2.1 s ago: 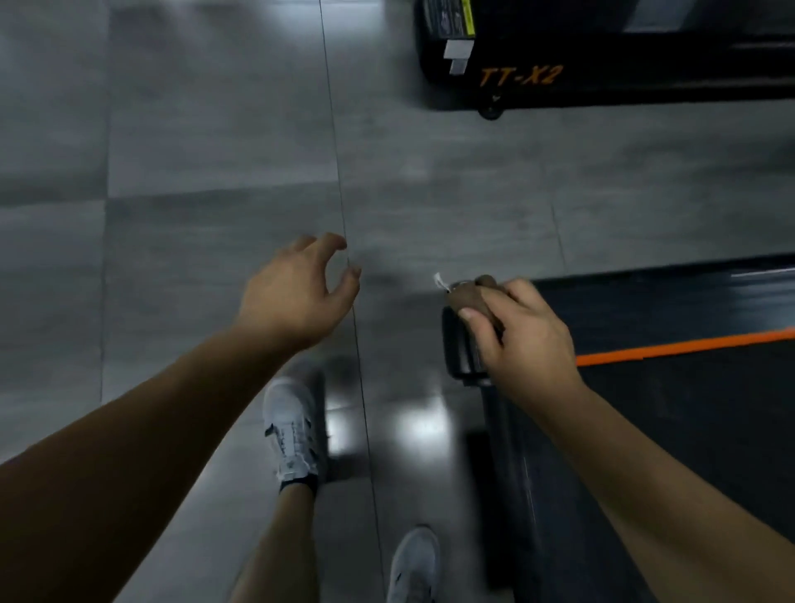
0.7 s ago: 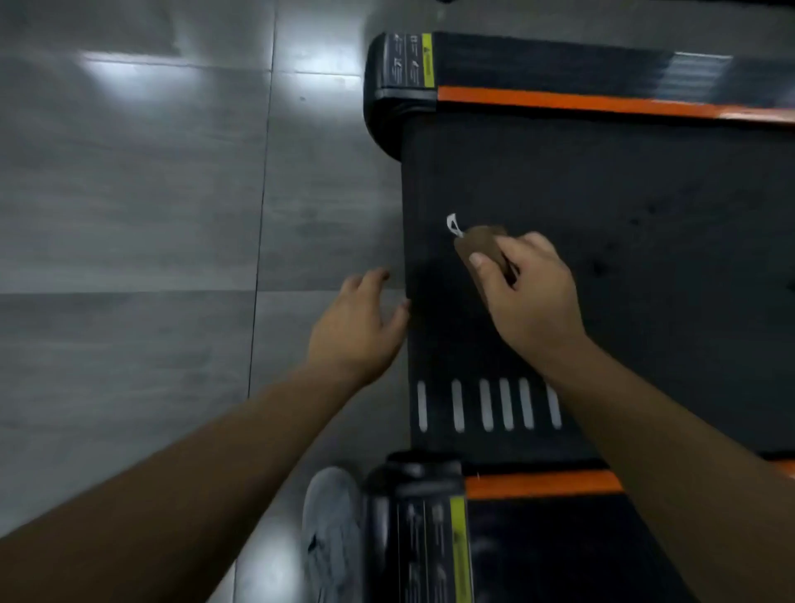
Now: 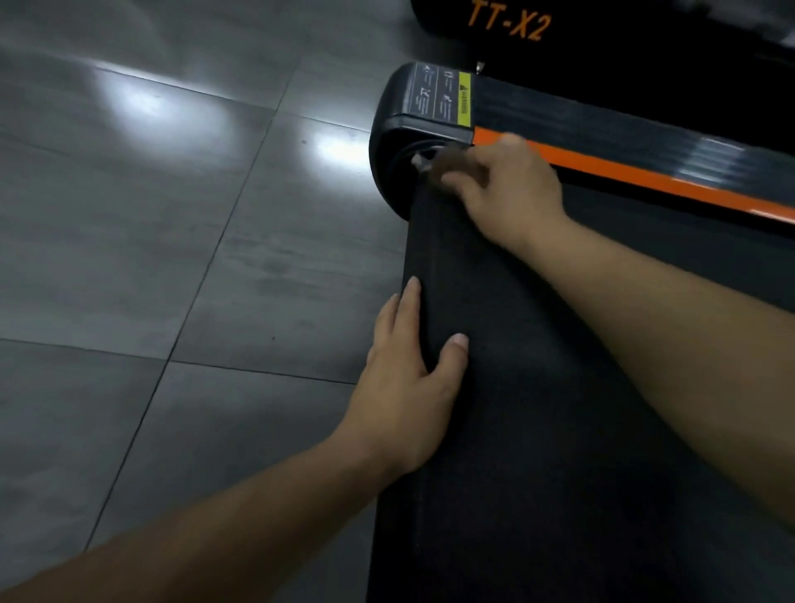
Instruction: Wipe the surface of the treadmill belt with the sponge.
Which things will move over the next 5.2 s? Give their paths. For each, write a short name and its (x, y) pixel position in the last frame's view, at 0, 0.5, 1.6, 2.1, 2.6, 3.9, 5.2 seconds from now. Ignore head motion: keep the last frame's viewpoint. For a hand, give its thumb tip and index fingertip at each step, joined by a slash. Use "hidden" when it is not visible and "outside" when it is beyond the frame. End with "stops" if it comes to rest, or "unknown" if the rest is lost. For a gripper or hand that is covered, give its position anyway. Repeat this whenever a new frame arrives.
brown sponge with white loop: (455, 165) (466, 166) (503, 236) (452, 332) (418, 277) (507, 343) (554, 274)
left hand: (462, 329)/(411, 267) (461, 334)/(411, 273) (461, 433)/(400, 348) (458, 481)/(410, 385) (474, 414)/(418, 347) (399, 469)/(398, 420) (482, 302)/(450, 261)
right hand: (443, 171)/(455, 171) (449, 175)/(463, 180) (492, 232)/(498, 234) (435, 349)/(437, 332) (401, 296)/(411, 283) (493, 346)/(488, 326) (539, 284)/(541, 281)

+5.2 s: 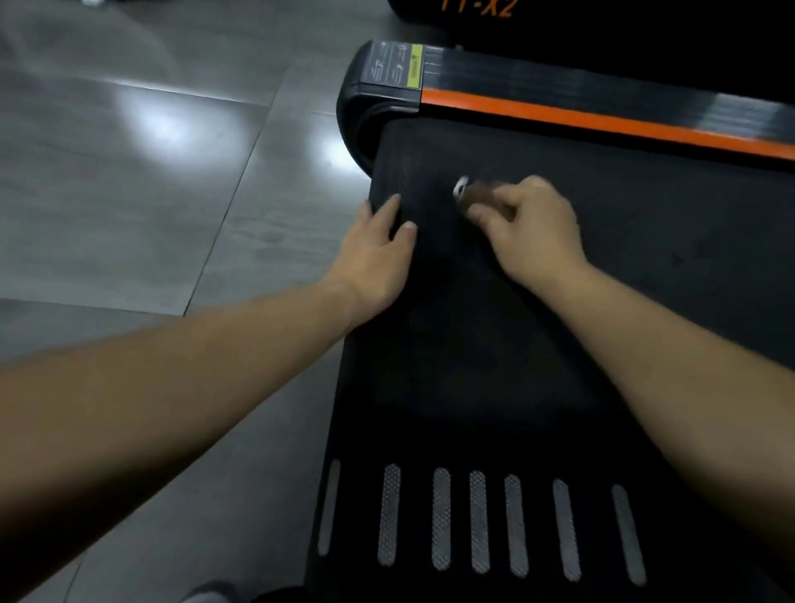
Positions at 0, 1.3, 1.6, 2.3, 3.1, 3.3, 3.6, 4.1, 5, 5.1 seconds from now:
brown sponge with white loop: (483, 199) (504, 129) (510, 158) (506, 244) (557, 322) (539, 392) (593, 297) (584, 273) (574, 141) (529, 146)
left hand: (417, 222)/(398, 197) (459, 256)/(397, 186) (459, 253)/(398, 187) (451, 295)/(422, 234) (435, 276)/(418, 241) (465, 266)/(442, 239) (497, 239)/(472, 209) (504, 251)/(482, 200) (539, 253)/(491, 199) (540, 254)/(496, 198)
right hand: (469, 207)/(477, 209) (494, 131)/(503, 137) (500, 164)/(506, 163) (495, 256)/(499, 254) (546, 327)/(550, 320) (531, 408)/(526, 390) (582, 308)/(585, 304) (565, 294)/(565, 285) (567, 139)/(572, 148) (524, 147)/(530, 151)

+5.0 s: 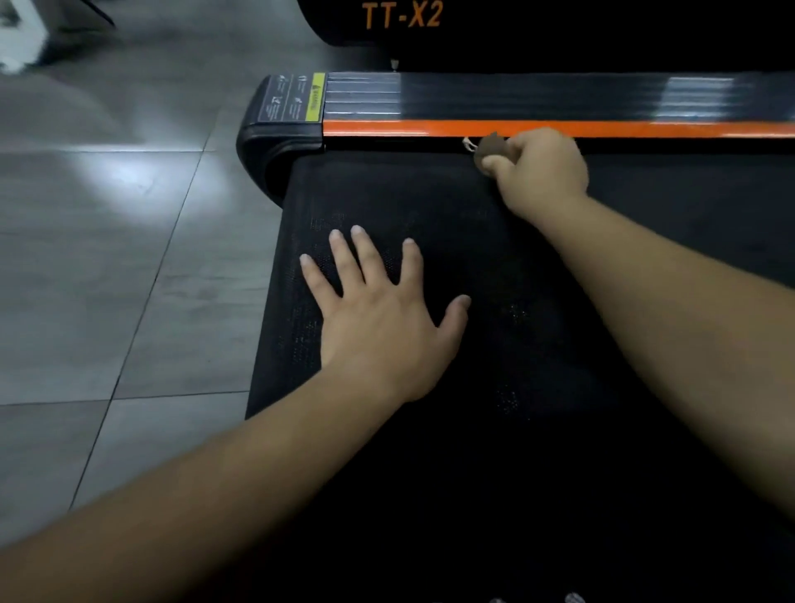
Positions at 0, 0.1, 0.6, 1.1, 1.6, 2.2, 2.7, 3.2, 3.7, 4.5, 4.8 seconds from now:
brown sponge with white loop: (494, 153) (446, 166) (521, 187) (582, 185) (576, 295) (646, 349) (693, 358) (714, 399) (686, 290) (661, 223) (636, 239)
left hand: (460, 293)/(405, 235) (461, 294)/(410, 233) (463, 294)/(420, 233) (465, 301)/(429, 244) (517, 370)/(484, 303) (526, 392)/(490, 314) (528, 360)/(490, 311) (535, 354)/(524, 303) (599, 358)/(555, 296) (635, 354)/(586, 293) (656, 357)/(587, 291)
right hand: (486, 153)/(495, 161) (440, 168)/(450, 170) (507, 196)/(517, 196) (576, 188)/(582, 191) (563, 310)/(569, 312) (637, 357)/(637, 346) (681, 376)/(681, 361) (699, 425)/(703, 425) (677, 302)/(672, 289) (650, 236)/(648, 230) (631, 253)/(624, 242)

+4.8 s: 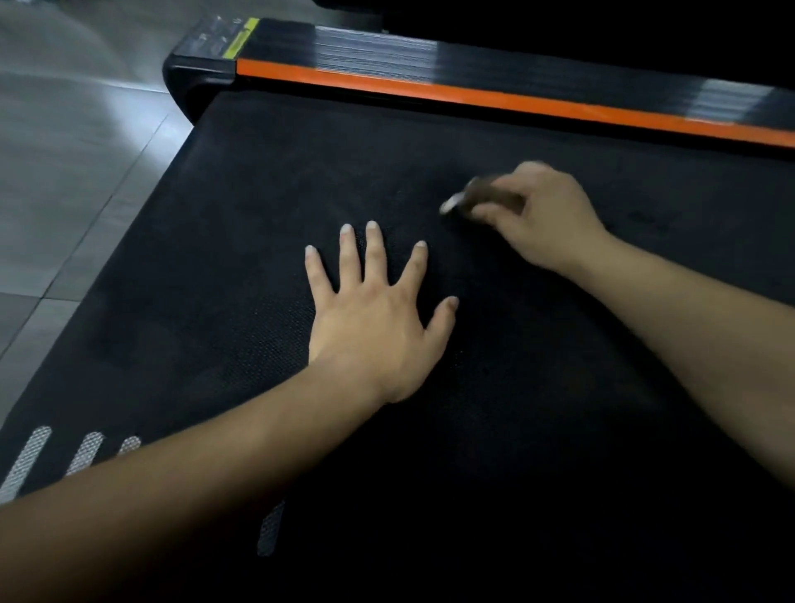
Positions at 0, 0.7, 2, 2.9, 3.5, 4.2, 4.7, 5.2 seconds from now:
brown sponge with white loop: (484, 196) (444, 140) (536, 223) (546, 385) (628, 312) (621, 209) (599, 186) (584, 167)
left hand: (451, 292)/(418, 233) (453, 295)/(422, 230) (453, 297)/(421, 238) (447, 297)/(417, 242) (498, 294)/(474, 239) (516, 293)/(487, 241) (545, 297)/(518, 237) (545, 298)/(518, 236)
right hand: (474, 207)/(479, 201) (440, 147)/(451, 151) (526, 231)/(533, 234) (535, 404)/(540, 393) (614, 323)/(620, 321) (609, 211)/(615, 213) (586, 194)/(591, 195) (577, 176)/(584, 172)

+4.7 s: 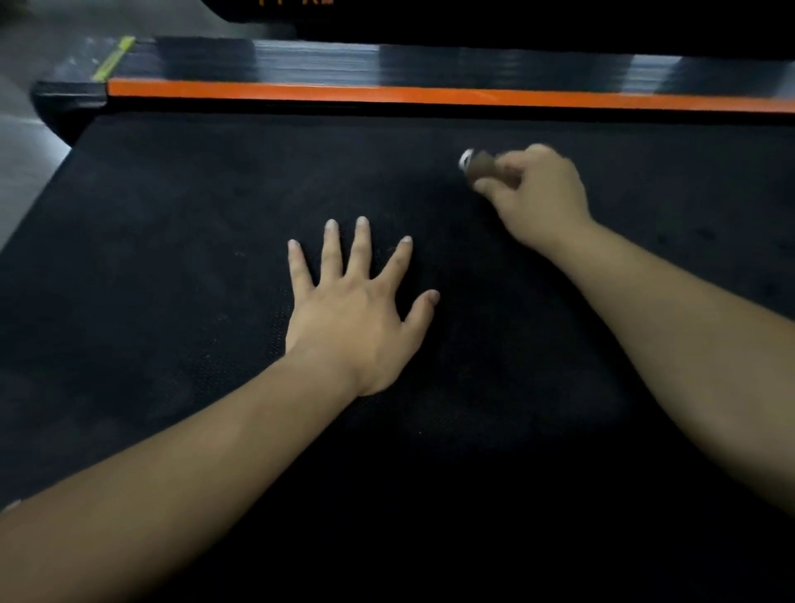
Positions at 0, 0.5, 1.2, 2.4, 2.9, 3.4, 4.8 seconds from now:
brown sponge with white loop: (487, 169) (474, 152) (517, 158) (570, 269) (633, 305) (615, 410) (649, 200)
left hand: (432, 288)/(405, 229) (432, 288)/(405, 229) (433, 287)/(405, 227) (432, 292)/(402, 235) (486, 342)/(458, 287) (491, 362)/(464, 301) (580, 284)/(527, 239)
right hand: (475, 179)/(483, 178) (467, 162)/(477, 157) (509, 167)/(519, 166) (557, 282)/(560, 269) (619, 312)/(626, 308) (602, 431)/(604, 410) (650, 205)/(640, 204)

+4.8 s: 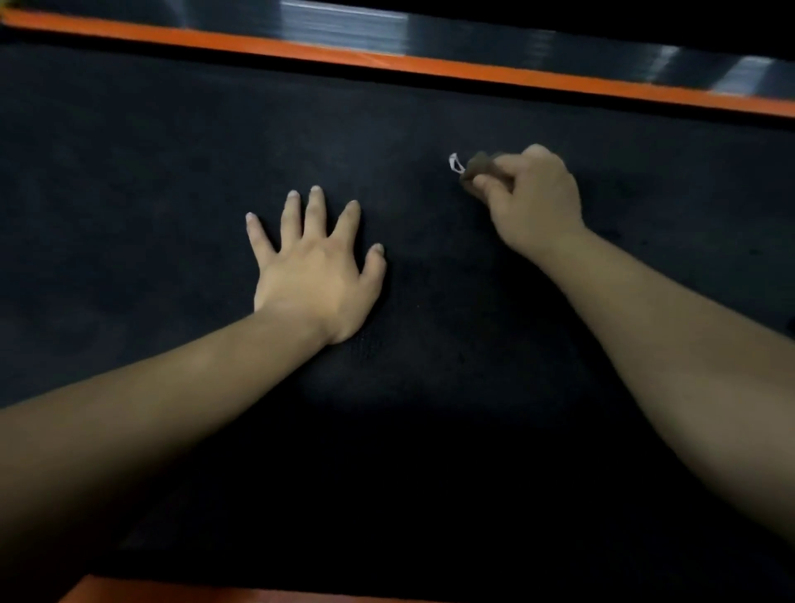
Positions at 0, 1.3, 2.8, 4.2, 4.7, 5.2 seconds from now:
brown sponge with white loop: (482, 173) (443, 114) (502, 259) (558, 248) (544, 203) (585, 114)
left hand: (376, 242)/(351, 198) (404, 253)/(373, 194) (402, 258)/(371, 202) (473, 258)/(458, 217) (491, 249)/(463, 199) (502, 250)/(473, 197)
right hand: (475, 176)/(481, 177) (437, 121)/(446, 127) (491, 270)/(496, 263) (551, 258)/(557, 253) (535, 213)/(544, 213) (580, 114)/(590, 119)

